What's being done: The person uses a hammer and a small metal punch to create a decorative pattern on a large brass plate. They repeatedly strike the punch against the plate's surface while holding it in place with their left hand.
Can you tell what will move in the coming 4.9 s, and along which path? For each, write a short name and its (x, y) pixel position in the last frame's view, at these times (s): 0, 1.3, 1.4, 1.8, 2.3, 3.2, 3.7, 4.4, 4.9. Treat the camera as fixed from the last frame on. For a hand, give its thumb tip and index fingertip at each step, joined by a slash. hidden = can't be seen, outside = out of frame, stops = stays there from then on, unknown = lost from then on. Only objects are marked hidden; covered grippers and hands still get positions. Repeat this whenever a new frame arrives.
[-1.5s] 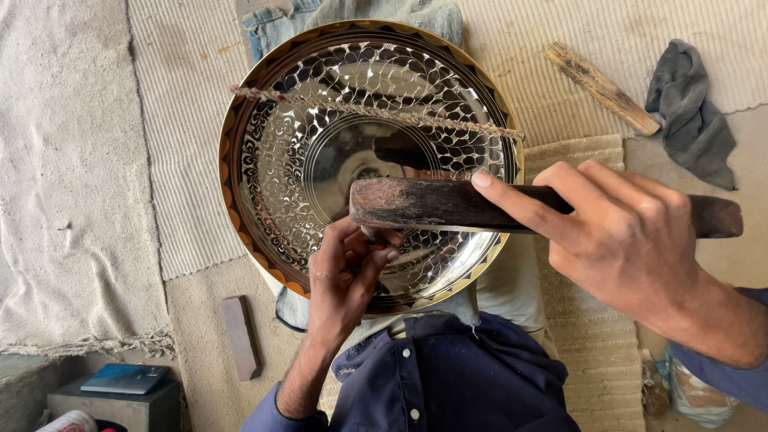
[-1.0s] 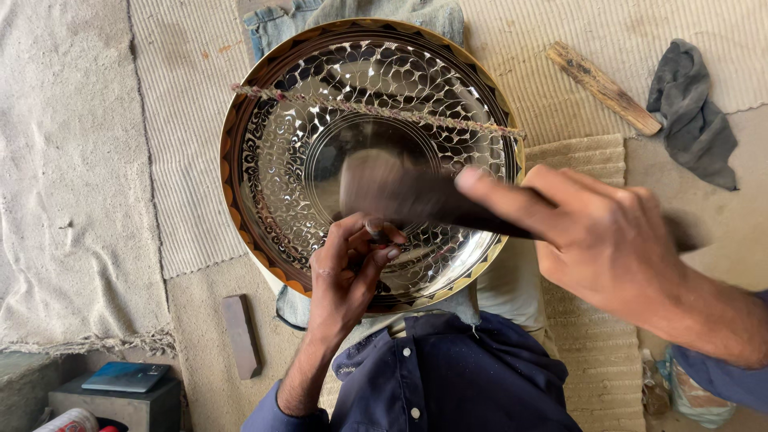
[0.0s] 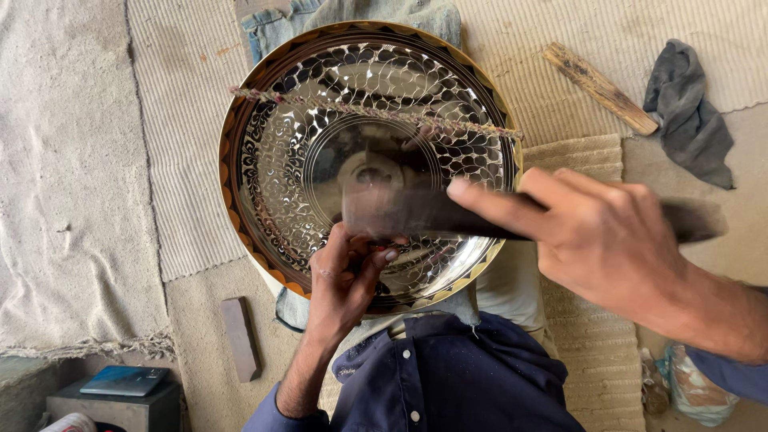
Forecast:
dark wooden mallet stick: (516, 216) (499, 221) (525, 235) (590, 278) (544, 317) (548, 284) (552, 284) (558, 280) (548, 283)
small metal punch with red band: (374, 241) (345, 224) (361, 228) (430, 266) (437, 284) (437, 268) stops
left hand: (387, 250)/(380, 223) (362, 235)/(340, 208) (371, 240)/(357, 208) (420, 284)/(452, 253) (417, 289)/(460, 275) (426, 286)/(460, 251) (425, 284)/(459, 251) (424, 282)/(459, 249) (424, 285)/(461, 256)
right hand: (531, 216)/(487, 168) (538, 231)/(509, 183) (537, 256)/(551, 201) (534, 313)/(559, 302) (539, 326)/(558, 329) (546, 313)/(567, 269) (554, 302)/(582, 254) (559, 297)/(578, 249) (561, 300)/(587, 243)

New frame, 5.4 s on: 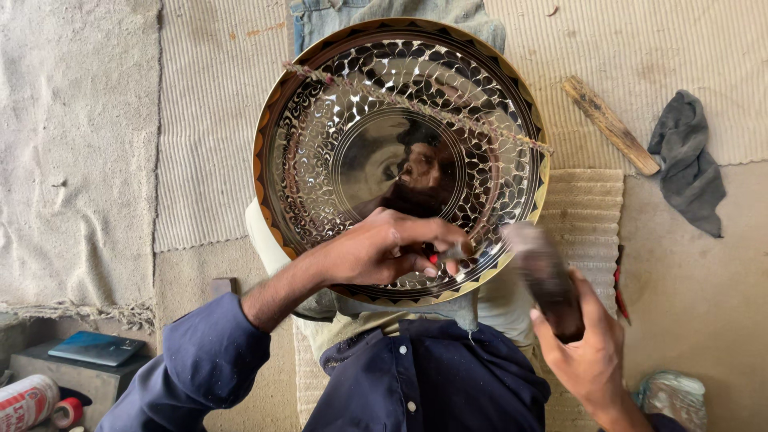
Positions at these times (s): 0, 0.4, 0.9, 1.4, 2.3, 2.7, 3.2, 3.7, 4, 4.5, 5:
dark wooden mallet stick: (552, 288) (589, 295) (525, 280) (577, 254) (530, 263) (532, 263) (569, 248) (572, 275) (577, 263) (534, 252) (566, 238)
small metal punch with red band: (446, 254) (449, 258) (447, 260) (451, 251) (448, 252) (449, 252) (453, 252) (407, 228) (397, 240) (397, 246) (400, 252)
left hand: (435, 275)/(469, 244) (438, 281)/(469, 244) (436, 281)/(464, 257) (440, 276)/(461, 236) (438, 268)/(466, 228) (436, 269)/(467, 229) (445, 271)/(471, 235) (418, 240)/(420, 207) (410, 262)/(390, 216) (411, 265)/(396, 225) (410, 266)/(397, 227)
right hand: (536, 311)/(569, 276) (530, 310)/(574, 286) (545, 309)/(562, 268) (544, 296)/(563, 246) (553, 286)/(566, 226) (555, 287)/(575, 226) (553, 293)/(574, 226) (531, 295)/(574, 257) (529, 292)/(553, 278) (547, 287)/(527, 218) (558, 250)/(510, 186)

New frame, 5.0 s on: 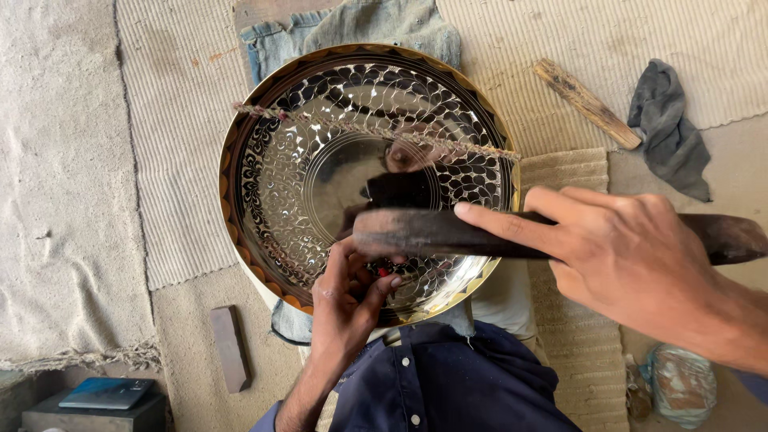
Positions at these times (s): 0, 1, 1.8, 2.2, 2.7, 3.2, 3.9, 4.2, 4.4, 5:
dark wooden mallet stick: (540, 236) (541, 233) (539, 235) (528, 234) (524, 234) (489, 219) (522, 238) (486, 213) stops
right hand: (535, 247)/(478, 191) (551, 240)/(478, 186) (550, 240)/(465, 186) (554, 236)/(475, 189) (563, 234)/(478, 193) (524, 248)/(506, 174) (549, 237)/(477, 195) (535, 244)/(479, 185) stops

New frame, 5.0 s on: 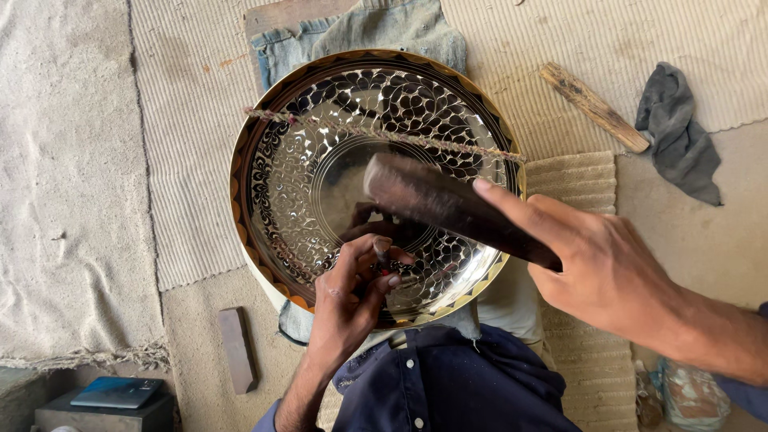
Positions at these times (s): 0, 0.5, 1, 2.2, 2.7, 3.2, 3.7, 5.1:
dark wooden mallet stick: (486, 221) (485, 210) (524, 229) (527, 240) (488, 223) (515, 239) (528, 240) (623, 316)
small metal punch with red band: (383, 259) (374, 256) (379, 259) (381, 264) (380, 260) (376, 262) (376, 265) (452, 275)
left hand: (392, 277)/(384, 244) (386, 274)/(374, 240) (392, 280)/(374, 241) (394, 281)/(378, 241) (393, 284)/(380, 242) (387, 282)/(380, 242) (388, 281)/(371, 243) (436, 298)/(464, 259)
right hand: (541, 245)/(477, 193) (537, 232)/(488, 176) (560, 230)/(481, 199) (548, 242)/(474, 196) (545, 242)/(483, 191) (548, 247)/(473, 195) (546, 234)/(473, 203) (554, 337)/(578, 329)

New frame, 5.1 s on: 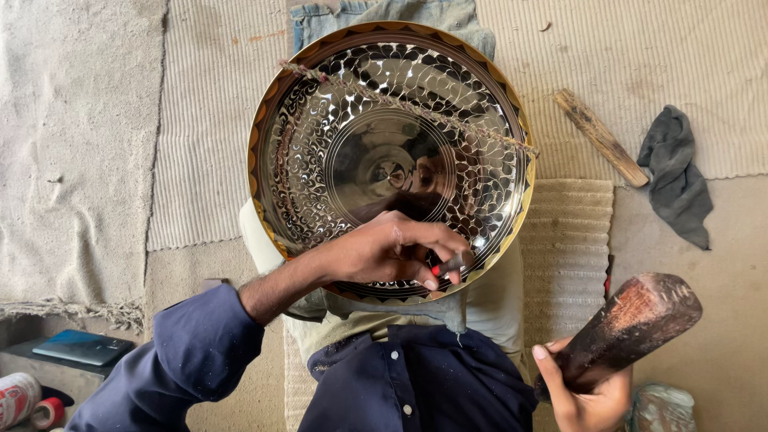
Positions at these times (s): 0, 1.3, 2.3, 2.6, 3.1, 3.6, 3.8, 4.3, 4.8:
dark wooden mallet stick: (612, 336) (547, 306) (562, 296) (570, 290) (561, 292) (585, 301) (547, 273) (659, 335) (537, 275)
small metal punch with red band: (451, 265) (458, 271) (456, 271) (456, 271) (456, 270) (441, 241) (448, 250) (449, 260) (447, 253)
left hand: (432, 286)/(466, 251) (441, 291)/(480, 258) (437, 287)/(481, 256) (441, 290)/(480, 258) (437, 290)/(478, 257) (437, 264)/(464, 224) (439, 276)/(466, 234) (437, 279)/(467, 246) (444, 277)/(463, 241)
right hand: (541, 350)/(565, 344) (569, 339)/(577, 307) (571, 318)/(586, 269) (564, 323)/(600, 263) (570, 325)/(584, 270) (521, 304)/(546, 294) (501, 299)/(529, 280) (571, 312)/(595, 297) (551, 299)/(574, 257)

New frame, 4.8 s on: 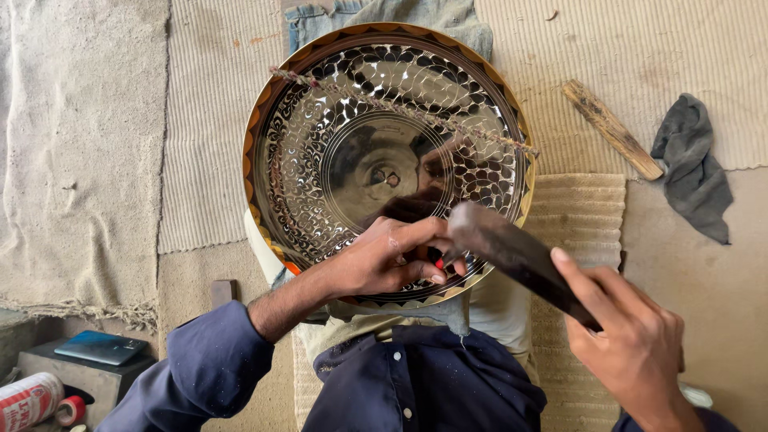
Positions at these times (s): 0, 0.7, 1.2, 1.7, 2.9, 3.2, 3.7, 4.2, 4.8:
dark wooden mallet stick: (546, 276) (567, 246) (562, 245) (560, 252) (630, 206) (550, 249) (573, 210) (554, 245) (556, 234)
small metal punch with red band: (449, 257) (453, 254) (453, 254) (453, 255) (447, 245) (447, 245) (448, 241) (446, 245) (452, 244)
left hand: (447, 281)/(465, 243) (447, 281)/(465, 234) (443, 275)/(465, 236) (446, 279)/(468, 233) (440, 264)/(453, 219) (442, 262)/(451, 225) (446, 262)/(451, 217) (446, 265)/(442, 233) (446, 267)/(452, 224)
right hand: (562, 301)/(585, 257) (572, 291)/(583, 222) (583, 290)/(569, 226) (579, 288)/(584, 218) (568, 262)/(606, 214) (572, 269)/(576, 199) (575, 267)/(585, 190) (583, 270)/(567, 200) (586, 272)/(561, 203)

